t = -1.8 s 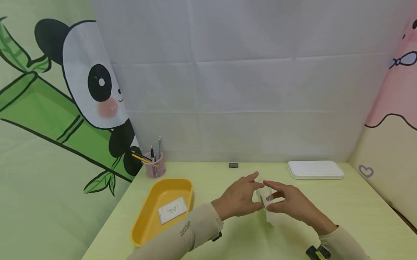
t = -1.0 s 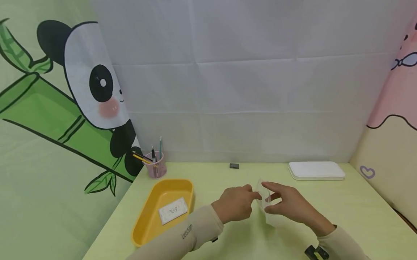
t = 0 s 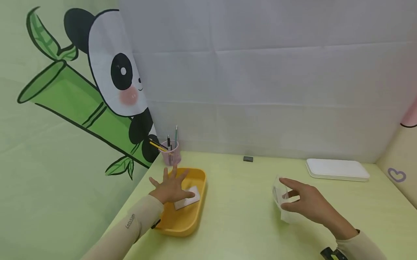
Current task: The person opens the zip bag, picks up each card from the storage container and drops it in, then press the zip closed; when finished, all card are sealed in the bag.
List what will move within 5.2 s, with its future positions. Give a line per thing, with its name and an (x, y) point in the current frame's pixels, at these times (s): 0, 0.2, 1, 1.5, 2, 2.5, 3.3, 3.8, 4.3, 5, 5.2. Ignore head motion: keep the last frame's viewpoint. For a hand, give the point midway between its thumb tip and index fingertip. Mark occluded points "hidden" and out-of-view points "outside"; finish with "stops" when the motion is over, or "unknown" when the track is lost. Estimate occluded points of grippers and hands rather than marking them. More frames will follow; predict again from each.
clear plastic zip bag: (282, 201) (283, 201) (282, 205) (281, 211) (284, 210) (289, 200) stops
white paper card: (187, 199) (187, 199) (187, 199) (187, 199) (187, 199) (187, 199) (190, 200) (192, 198) (189, 196) (187, 190) (186, 190)
left hand: (187, 182) (186, 187) (177, 203) (173, 204) (173, 204) (177, 202) (181, 206) (181, 201) (175, 203) (174, 199) (175, 195)
right hand: (274, 191) (274, 191) (273, 195) (272, 200) (275, 198) (279, 191) stops

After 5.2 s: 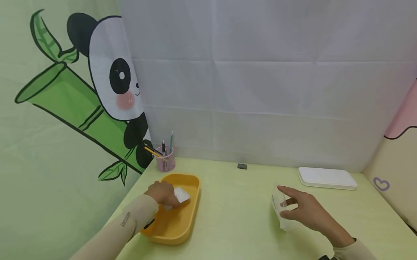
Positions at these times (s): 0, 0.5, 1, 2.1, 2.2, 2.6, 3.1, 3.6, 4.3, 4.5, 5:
white paper card: (180, 196) (191, 175) (185, 179) (183, 199) (183, 194) (197, 178) (232, 171) (255, 188) (271, 191) (272, 192) (272, 195)
left hand: (168, 201) (182, 178) (177, 184) (172, 202) (171, 199) (183, 185) (220, 176) (245, 188) (261, 192) (258, 196) (254, 201)

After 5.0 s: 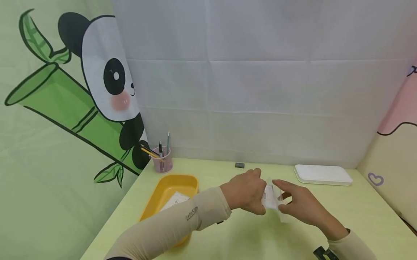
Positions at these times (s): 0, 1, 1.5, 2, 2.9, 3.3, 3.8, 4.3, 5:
clear plastic zip bag: (278, 202) (275, 204) (269, 209) (267, 208) (274, 198) (277, 188) stops
white paper card: (175, 201) (175, 201) (175, 201) (175, 201) (175, 201) (203, 185) (205, 184) (206, 163) (263, 144)
left hand: (251, 202) (261, 199) (253, 204) (222, 196) (170, 208) (175, 204) (178, 204) (180, 180) (230, 168)
right hand: (269, 192) (267, 193) (264, 197) (264, 195) (272, 186) (275, 178) stops

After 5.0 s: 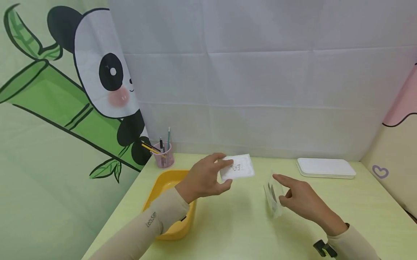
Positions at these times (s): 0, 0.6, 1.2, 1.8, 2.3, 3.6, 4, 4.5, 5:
clear plastic zip bag: (274, 196) (266, 211) (261, 219) (263, 216) (263, 216) (266, 207) (265, 211) (263, 213) (254, 218)
white paper card: (237, 167) (251, 199) (249, 210) (256, 209) (255, 208) (265, 207) hidden hidden hidden
left hand: (225, 173) (236, 203) (231, 213) (242, 211) (246, 207) (246, 204) (248, 203) (248, 190) (243, 190)
right hand: (271, 185) (261, 198) (254, 204) (256, 201) (256, 201) (259, 196) (258, 199) (258, 203) (256, 200)

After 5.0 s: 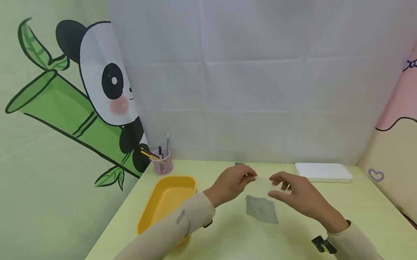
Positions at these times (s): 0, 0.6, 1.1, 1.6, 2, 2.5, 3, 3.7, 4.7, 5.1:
clear plastic zip bag: (263, 203) (266, 203) (260, 203) (256, 202) (257, 200) (255, 203) (257, 200) (259, 205) (259, 210) (255, 210)
left hand: (249, 179) (253, 186) (256, 185) (253, 181) (255, 180) (253, 181) (250, 178) (247, 185) (244, 187) (239, 191)
right hand: (263, 186) (260, 182) (256, 178) (260, 176) (263, 173) (262, 176) (263, 173) (252, 185) (257, 188) (270, 192)

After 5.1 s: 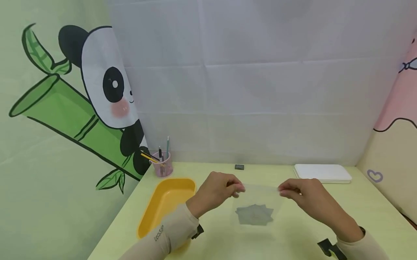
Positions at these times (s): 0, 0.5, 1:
clear plastic zip bag: (257, 208) (263, 215) (265, 229)
left hand: (240, 190) (241, 188) (242, 200)
right hand: (271, 191) (271, 190) (271, 204)

